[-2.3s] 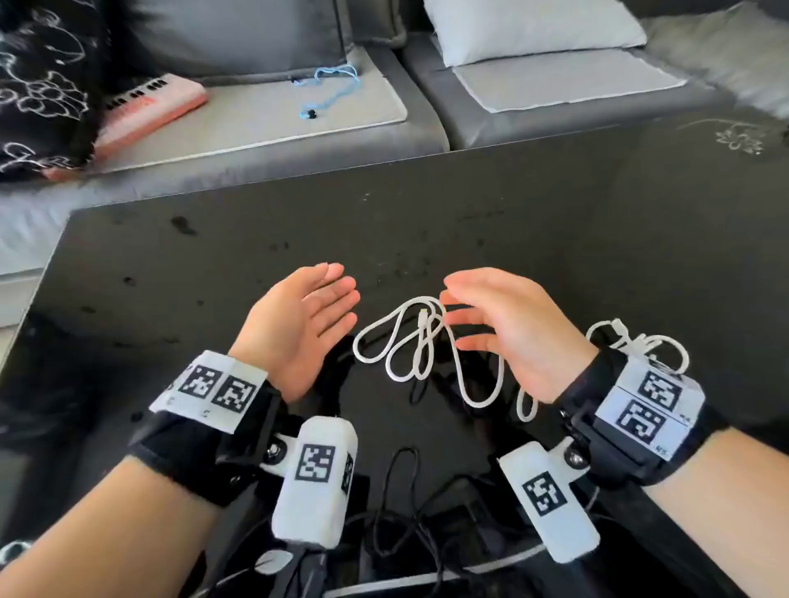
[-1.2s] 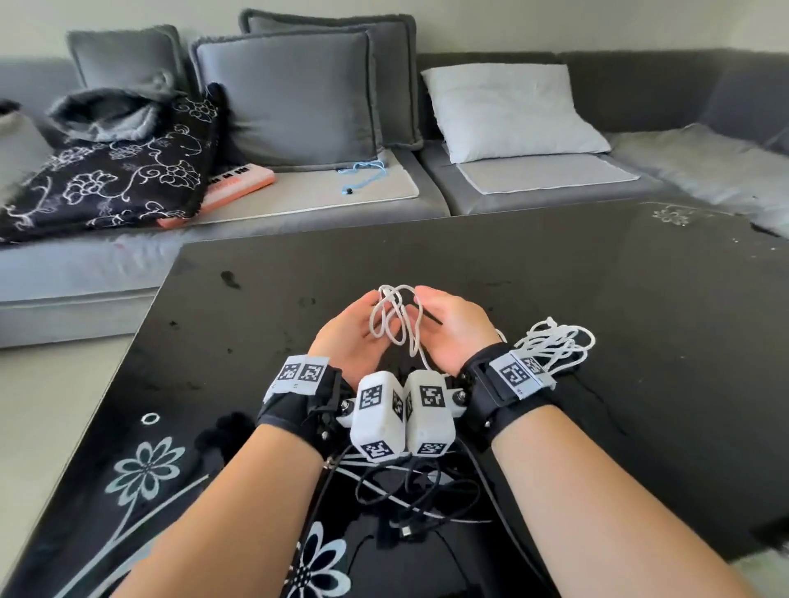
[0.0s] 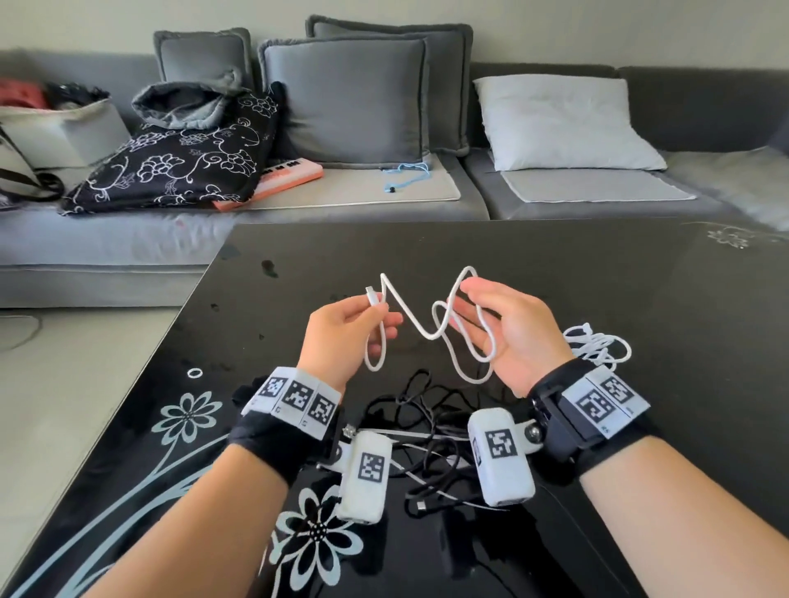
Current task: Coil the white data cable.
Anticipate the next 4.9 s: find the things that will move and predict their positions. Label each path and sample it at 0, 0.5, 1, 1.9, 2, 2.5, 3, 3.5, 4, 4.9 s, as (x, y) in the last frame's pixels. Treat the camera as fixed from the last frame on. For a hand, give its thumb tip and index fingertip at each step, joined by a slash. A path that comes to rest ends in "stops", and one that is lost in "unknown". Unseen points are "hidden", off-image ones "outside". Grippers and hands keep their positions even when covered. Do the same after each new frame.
white data cable: (434, 330) (397, 320) (389, 306) (375, 295) (367, 297) (326, 287) (339, 332) (364, 346) (391, 336) (415, 354)
left hand: (380, 304)/(390, 300) (369, 288)/(376, 285) (373, 279)/(377, 281) (341, 264)/(356, 257) (351, 266)/(363, 263) (289, 245)/(306, 249) (313, 265)/(328, 270) (358, 276)/(371, 284) (415, 298)/(425, 310) (429, 314)/(435, 338)
right hand: (467, 291)/(458, 287) (464, 285)/(456, 278) (404, 323)/(402, 302) (406, 309)/(407, 309) (404, 315)/(407, 315) (416, 320)/(421, 327) (406, 337)/(413, 332) (430, 312)/(423, 301) (428, 298)/(427, 293) (434, 302)/(443, 291)

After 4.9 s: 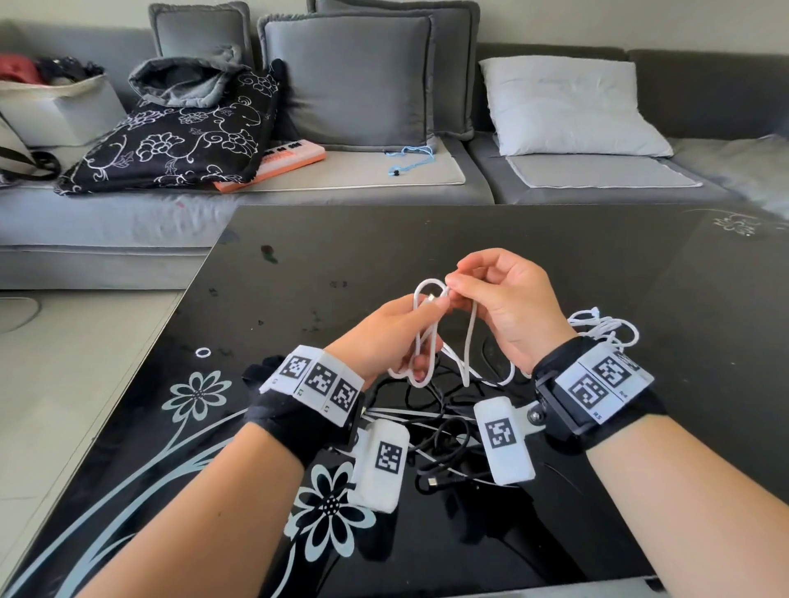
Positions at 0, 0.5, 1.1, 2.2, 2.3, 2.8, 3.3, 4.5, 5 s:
white data cable: (430, 333) (420, 327) (398, 298) (393, 286) (396, 286) (351, 295) (400, 325) (405, 314) (363, 297)
left hand: (444, 293)/(448, 318) (432, 303)/(445, 316) (395, 264)/(411, 264) (388, 234)/(411, 259) (393, 230)/(416, 256) (359, 244)/(369, 265) (419, 285)/(426, 306) (426, 280)/(432, 309) (365, 246)/(376, 268)
right hand: (448, 281)/(458, 270) (446, 287)/(448, 275) (423, 298)/(423, 293) (411, 344)/(402, 331) (413, 340)/(406, 335) (444, 306)/(437, 302) (439, 290)/(435, 282) (432, 280)/(433, 285) (437, 288)/(435, 303)

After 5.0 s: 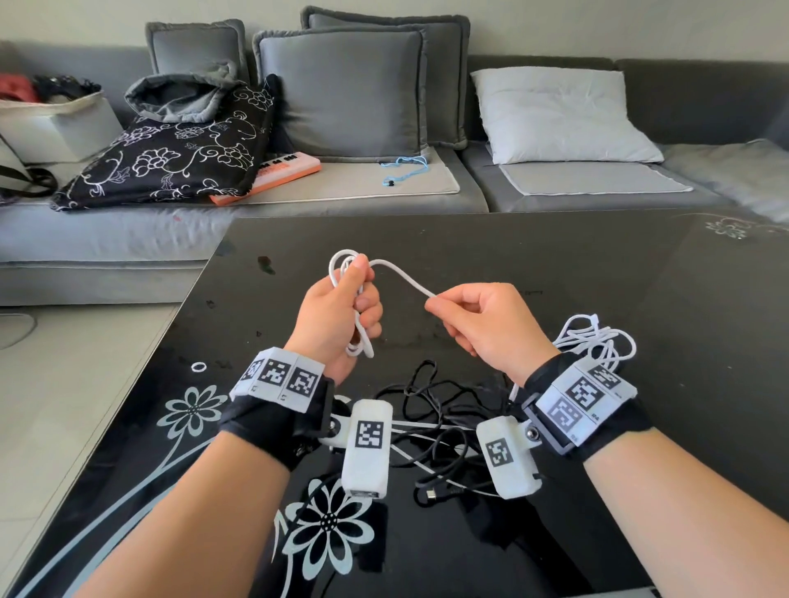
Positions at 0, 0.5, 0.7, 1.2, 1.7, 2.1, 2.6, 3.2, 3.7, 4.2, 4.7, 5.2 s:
white data cable: (357, 308) (339, 298) (347, 303) (357, 304) (355, 305) (308, 293) (339, 305) (383, 333) (398, 329) (405, 335) (391, 321) (365, 304)
left hand: (359, 258)/(370, 280) (334, 250)/(346, 270) (355, 256)/(355, 276) (357, 259)/(367, 270) (349, 253)/(367, 269) (291, 239)/(307, 267) (339, 252)/(348, 276) (402, 282)/(404, 311) (418, 279)/(425, 307) (427, 301)/(442, 324) (398, 281)/(427, 296) (354, 260)/(387, 263)
right hand: (432, 298)/(430, 313) (456, 289)/(453, 294) (446, 290)/(440, 296) (404, 334)/(412, 344) (404, 352)/(414, 354) (434, 317)/(438, 325) (451, 296)/(445, 302) (443, 278)/(442, 304) (438, 271)/(421, 288) (430, 282)/(421, 297) (432, 295)/(429, 306) (436, 321)/(432, 321)

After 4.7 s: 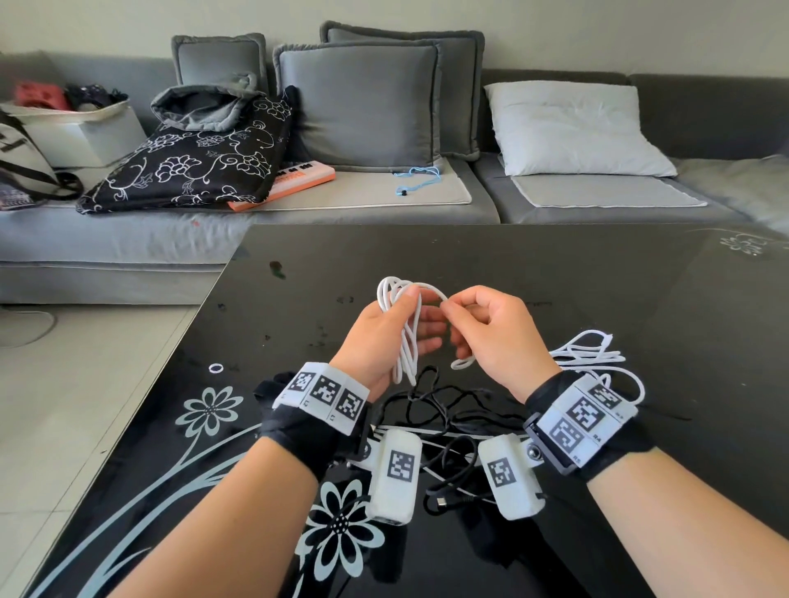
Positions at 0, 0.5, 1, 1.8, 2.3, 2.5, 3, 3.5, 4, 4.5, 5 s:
white data cable: (406, 328) (380, 311) (357, 303) (350, 298) (368, 304) (370, 304) (347, 303) (360, 317) (398, 344) (420, 356) (419, 351)
left hand: (414, 289)/(441, 304) (371, 268)/(402, 272) (342, 262)/(370, 263) (330, 257)/(359, 257) (355, 262)/(384, 266) (358, 261)/(381, 265) (329, 256)/(344, 274) (360, 268)/(369, 287) (426, 308)/(423, 316) (430, 282)/(463, 321) (437, 288)/(452, 343)
right hand: (446, 304)/(443, 314) (448, 329)/(445, 329) (449, 327)/(445, 338) (472, 319)/(460, 321) (449, 302)/(455, 333) (432, 330)/(435, 352) (447, 329)/(454, 351) (435, 334)/(443, 335) (434, 340)/(448, 323) (428, 323)/(438, 313) (423, 327)/(443, 309)

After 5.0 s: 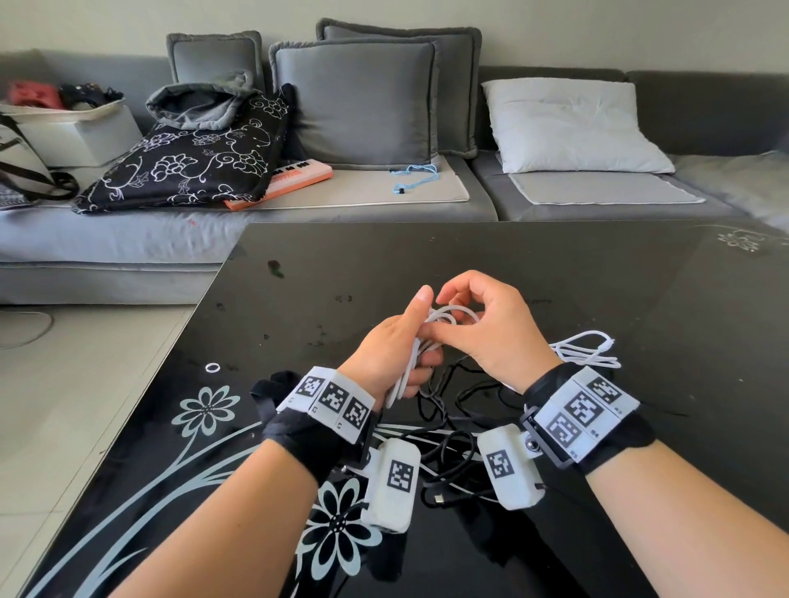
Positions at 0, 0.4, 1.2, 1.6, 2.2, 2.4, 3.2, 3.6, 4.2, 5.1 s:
white data cable: (415, 349) (389, 332) (422, 351) (402, 337) (353, 309) (357, 313) (365, 311) (346, 309) (334, 308) (406, 354)
left hand: (434, 285)/(449, 342) (408, 291)/(420, 315) (465, 355)/(469, 338) (413, 327)/(430, 310) (356, 296)/(363, 279) (359, 299)/(357, 286) (375, 264)/(375, 280) (345, 251)/(354, 267) (335, 254)/(336, 270) (445, 313)/(439, 337)
right hand: (420, 325)/(440, 307) (421, 324)/(432, 286) (441, 318)/(436, 304) (440, 309)/(441, 294) (450, 297)/(452, 319) (448, 291)/(432, 299) (418, 328)/(406, 338) (416, 338)/(424, 357) (442, 324)/(440, 333) (444, 319)/(446, 317)

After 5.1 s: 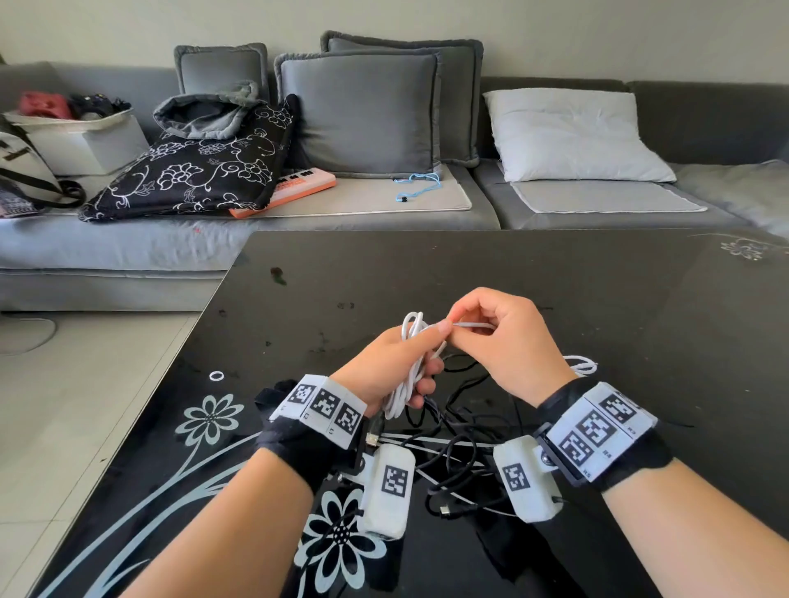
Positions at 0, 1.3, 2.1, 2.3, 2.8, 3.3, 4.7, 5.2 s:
white data cable: (411, 364) (361, 313) (295, 298) (267, 293) (333, 306) (381, 320) (400, 350) (389, 331)
left hand: (450, 322)/(443, 347) (374, 286)/(393, 267) (297, 271)/(305, 258) (272, 263)/(274, 260) (349, 264)/(344, 275) (401, 265)/(397, 274) (439, 314)/(447, 329) (422, 284)/(432, 304)
right hand: (449, 329)/(450, 327) (470, 333)/(478, 288) (543, 286)/(540, 293) (578, 283)/(576, 290) (540, 280)/(537, 281) (437, 313)/(428, 290) (439, 279)/(423, 266) (432, 281)/(429, 263)

